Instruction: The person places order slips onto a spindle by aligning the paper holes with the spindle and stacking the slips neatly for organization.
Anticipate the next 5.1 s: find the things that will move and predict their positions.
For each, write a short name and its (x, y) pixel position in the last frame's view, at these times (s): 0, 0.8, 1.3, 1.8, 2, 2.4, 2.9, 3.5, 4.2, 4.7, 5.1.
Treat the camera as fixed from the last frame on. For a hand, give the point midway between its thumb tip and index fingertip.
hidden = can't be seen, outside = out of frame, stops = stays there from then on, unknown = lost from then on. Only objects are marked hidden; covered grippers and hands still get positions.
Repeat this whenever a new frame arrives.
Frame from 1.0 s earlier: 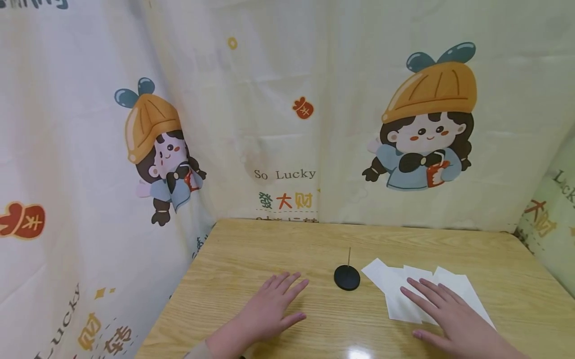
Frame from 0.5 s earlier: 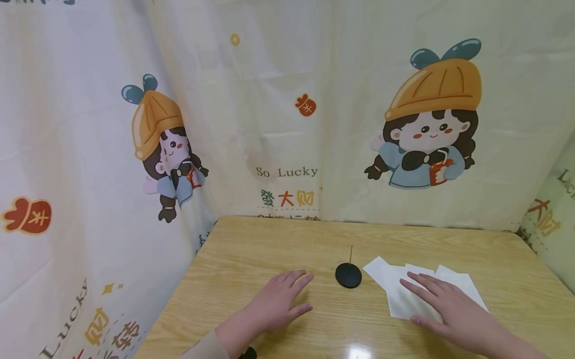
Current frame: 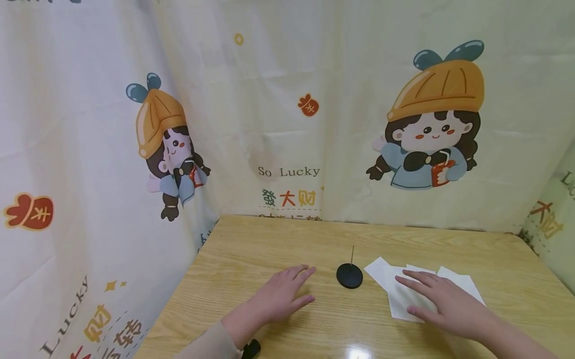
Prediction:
left hand: (315, 285) (321, 277) (327, 277) (334, 275) (336, 275) (341, 276) (344, 277) (346, 281) stops
right hand: (404, 298) (397, 281) (395, 275) (387, 271) (386, 270) (380, 271) (381, 269) stops

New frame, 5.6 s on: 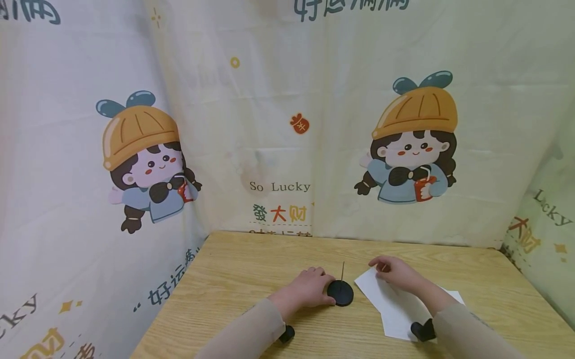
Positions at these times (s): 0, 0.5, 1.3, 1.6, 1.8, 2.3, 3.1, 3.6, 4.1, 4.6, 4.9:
white paper order slip: (380, 295) (380, 290) (380, 286) (380, 288) (381, 289) (380, 288) (372, 284) (365, 281) (360, 283) stops
left hand: (337, 296) (336, 296) (331, 292) (329, 290) (328, 289) (326, 285) (336, 272) (342, 263) stops
right hand: (374, 275) (376, 265) (381, 259) (381, 261) (382, 262) (383, 261) (376, 257) (370, 254) (366, 256) stops

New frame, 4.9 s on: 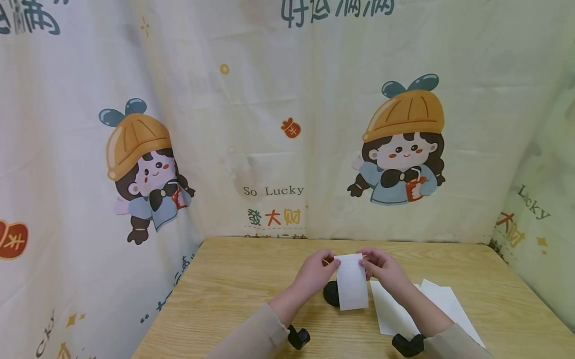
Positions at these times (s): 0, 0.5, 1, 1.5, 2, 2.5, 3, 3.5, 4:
white paper order slip: (352, 282) (353, 284) (353, 284) (350, 283) (351, 285) (352, 288) (353, 290) (349, 294) (347, 297)
right hand: (360, 260) (358, 262) (358, 261) (358, 261) (360, 262) (359, 265) (359, 267) (359, 274) (359, 279)

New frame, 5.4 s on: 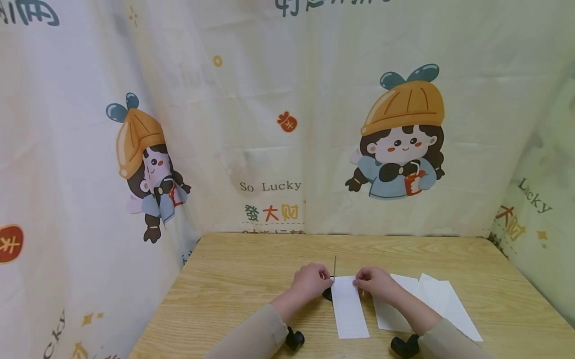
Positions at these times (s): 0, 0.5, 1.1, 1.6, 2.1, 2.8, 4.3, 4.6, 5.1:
right hand: (355, 287) (355, 290) (355, 290) (358, 287) (379, 286) (426, 286) (448, 290) (450, 289) (453, 279)

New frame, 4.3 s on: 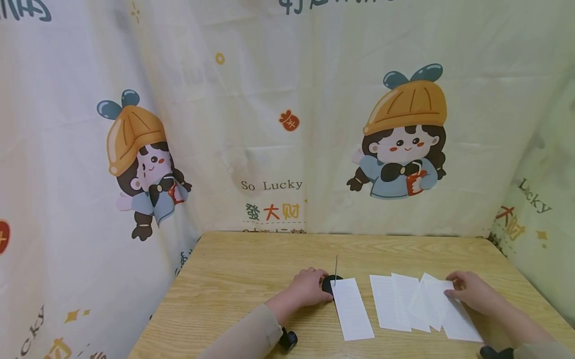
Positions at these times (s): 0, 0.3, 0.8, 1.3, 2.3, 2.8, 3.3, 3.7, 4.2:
white paper order slip: (453, 310) (452, 312) (453, 306) (448, 302) (400, 298) (384, 296) (371, 290) (363, 285) (360, 282)
left hand: (331, 291) (331, 291) (331, 291) (331, 291) (330, 292) (329, 286) (331, 273) (334, 262) (340, 259)
right hand: (449, 290) (450, 289) (453, 279) (451, 271) (398, 264) (381, 261) (368, 255) (363, 252) (359, 250)

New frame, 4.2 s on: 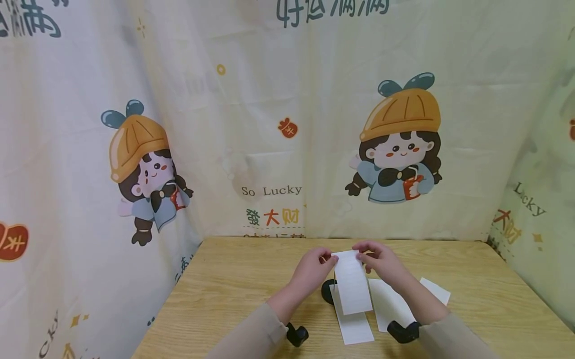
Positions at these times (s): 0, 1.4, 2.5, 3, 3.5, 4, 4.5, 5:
white paper order slip: (353, 282) (351, 283) (350, 283) (349, 284) (351, 285) (349, 288) (348, 295) (349, 300)
left hand: (338, 262) (337, 263) (335, 262) (334, 261) (334, 263) (333, 268) (333, 275) (332, 280)
right hand: (356, 254) (354, 256) (354, 256) (354, 257) (353, 258) (352, 261) (351, 269) (350, 274)

